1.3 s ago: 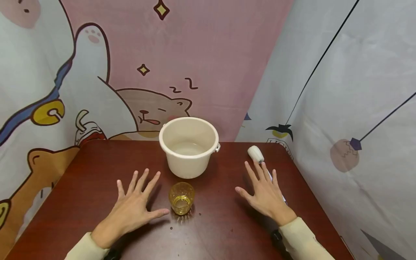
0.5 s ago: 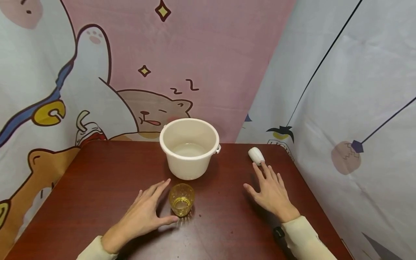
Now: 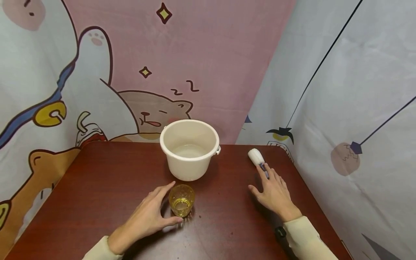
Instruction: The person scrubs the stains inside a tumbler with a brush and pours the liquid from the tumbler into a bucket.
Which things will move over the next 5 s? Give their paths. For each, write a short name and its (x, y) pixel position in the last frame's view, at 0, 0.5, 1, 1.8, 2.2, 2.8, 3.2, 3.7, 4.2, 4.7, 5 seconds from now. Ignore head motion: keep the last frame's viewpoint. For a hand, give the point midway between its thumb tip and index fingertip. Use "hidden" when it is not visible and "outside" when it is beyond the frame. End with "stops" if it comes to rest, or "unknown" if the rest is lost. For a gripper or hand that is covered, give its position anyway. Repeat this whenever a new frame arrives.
right hand: (258, 176) (261, 176) (262, 174) (264, 173) (267, 173) (271, 175) (274, 175) (273, 179) stops

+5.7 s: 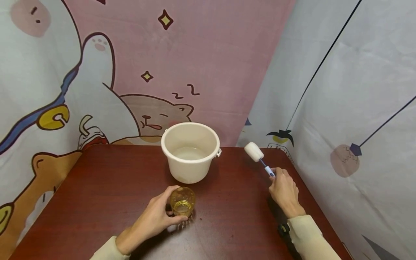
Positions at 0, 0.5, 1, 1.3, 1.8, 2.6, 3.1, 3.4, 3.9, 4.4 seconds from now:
white sponge brush with blue handle: (265, 165) (260, 160) (256, 157) (254, 156) (248, 157) (236, 167) (226, 176) (221, 183) (213, 187) (205, 188)
right hand: (277, 174) (273, 168) (270, 166) (267, 164) (262, 164) (250, 173) (239, 178) (234, 181) (226, 184) (222, 181)

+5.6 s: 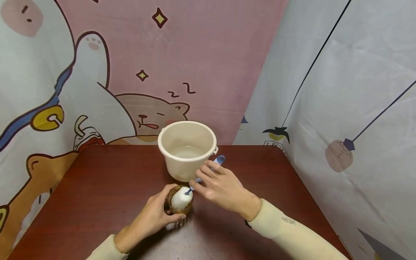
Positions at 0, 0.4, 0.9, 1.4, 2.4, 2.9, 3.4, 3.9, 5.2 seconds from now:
white sponge brush with blue handle: (191, 189) (188, 192) (185, 193) (185, 194) (184, 191) (182, 189) (183, 188) (185, 192) (185, 194)
right hand: (200, 179) (196, 182) (193, 186) (192, 187) (193, 182) (191, 183) (190, 183) (188, 182) (194, 183)

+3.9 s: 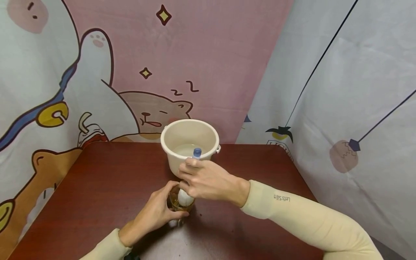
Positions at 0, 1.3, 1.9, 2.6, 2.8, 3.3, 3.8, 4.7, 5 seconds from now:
right hand: (190, 180) (196, 182) (190, 179) (191, 178) (191, 177) (193, 178) (194, 178) (200, 183) (200, 184)

